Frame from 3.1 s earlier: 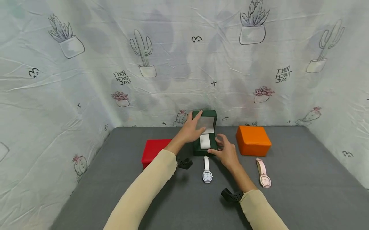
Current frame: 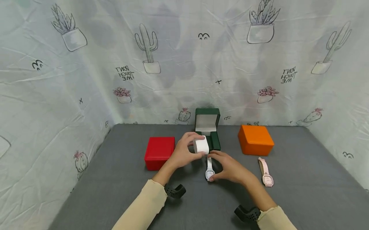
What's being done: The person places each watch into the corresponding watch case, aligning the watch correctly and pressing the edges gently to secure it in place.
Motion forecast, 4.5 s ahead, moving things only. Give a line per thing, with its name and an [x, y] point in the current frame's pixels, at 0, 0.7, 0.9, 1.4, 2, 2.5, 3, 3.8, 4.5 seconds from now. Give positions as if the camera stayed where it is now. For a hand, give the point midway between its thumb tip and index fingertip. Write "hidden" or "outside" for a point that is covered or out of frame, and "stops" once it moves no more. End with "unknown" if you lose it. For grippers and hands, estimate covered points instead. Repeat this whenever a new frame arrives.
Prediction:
white watch cushion: [202, 145] [205, 146] [205, 145] [211, 149] [214, 149] [214, 149] [218, 152] [209, 137] [208, 140]
white wristwatch: [210, 171] [212, 165] [215, 160] [224, 149] [222, 148] [219, 149] [220, 151] [211, 135] [208, 138]
left hand: [203, 146] [206, 147] [206, 147] [213, 151] [215, 153] [214, 150] [215, 153] [205, 135] [205, 138]
right hand: [206, 169] [207, 164] [210, 158] [218, 145] [220, 142] [216, 142] [216, 144] [213, 139] [211, 139]

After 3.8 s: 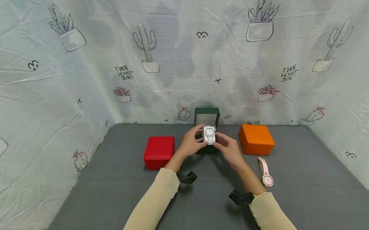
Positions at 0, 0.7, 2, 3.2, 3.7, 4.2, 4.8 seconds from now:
green watch box: [207, 128] [207, 128] [208, 131] [208, 132] [208, 133] stops
left hand: [205, 135] [204, 137] [201, 121] [199, 115] [200, 119] [200, 121] [200, 127]

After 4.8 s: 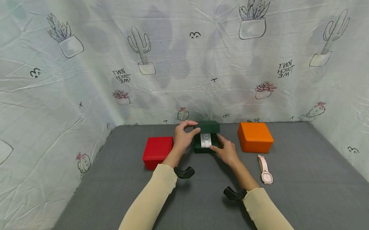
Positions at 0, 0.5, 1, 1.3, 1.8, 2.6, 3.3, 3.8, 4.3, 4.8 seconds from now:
left hand: [197, 127] [199, 137] [196, 142] [198, 142] [222, 138] [250, 141] [249, 132] [251, 132] [251, 129] [248, 119]
right hand: [214, 140] [214, 139] [213, 139] [215, 137] [249, 133] [268, 135] [265, 138] stops

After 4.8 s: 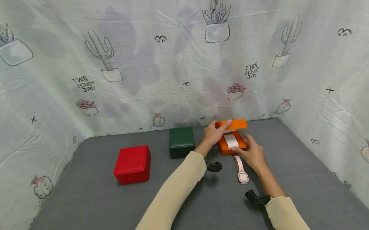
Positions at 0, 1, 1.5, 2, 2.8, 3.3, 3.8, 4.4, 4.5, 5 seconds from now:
orange watch box: [233, 136] [231, 134] [230, 132] [229, 132] [229, 131] [229, 130] [230, 130] [227, 131] stops
white watch cushion: [231, 141] [231, 141] [231, 141] [231, 141] [232, 140] [232, 140] [232, 133] [221, 142] [219, 144] [218, 148]
left hand: [222, 121] [222, 122] [217, 120] [221, 133] [231, 140] [230, 140] [232, 135] [222, 140] [220, 142] [219, 146]
right hand: [239, 141] [238, 143] [238, 143] [238, 143] [239, 143] [239, 143] [240, 142] [241, 142] [242, 143] [242, 173]

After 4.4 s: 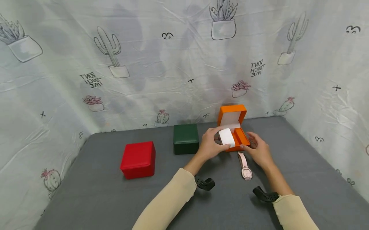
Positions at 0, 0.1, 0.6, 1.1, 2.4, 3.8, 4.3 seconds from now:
white watch cushion: [227, 138] [225, 140] [224, 144] [226, 147] [220, 136] [218, 145] [220, 141]
pink wristwatch: [246, 169] [246, 169] [246, 169] [244, 164] [233, 137] [227, 144] [227, 141]
left hand: [226, 137] [224, 139] [224, 143] [225, 146] [220, 136] [219, 145] [219, 140]
right hand: [245, 139] [246, 140] [246, 169] [243, 167] [231, 132] [224, 135] [226, 132]

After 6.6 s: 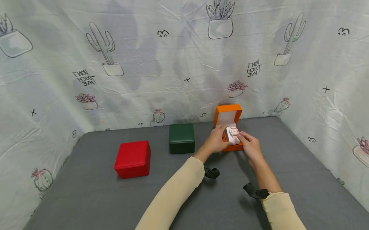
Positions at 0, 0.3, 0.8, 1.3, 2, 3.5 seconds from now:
orange watch box: [229, 127] [229, 127] [228, 128] [229, 128] [230, 130] [232, 135]
left hand: [230, 134] [228, 135] [227, 135] [218, 110] [224, 114] [228, 139]
right hand: [238, 133] [236, 134] [240, 138] [240, 138] [240, 139] [250, 131]

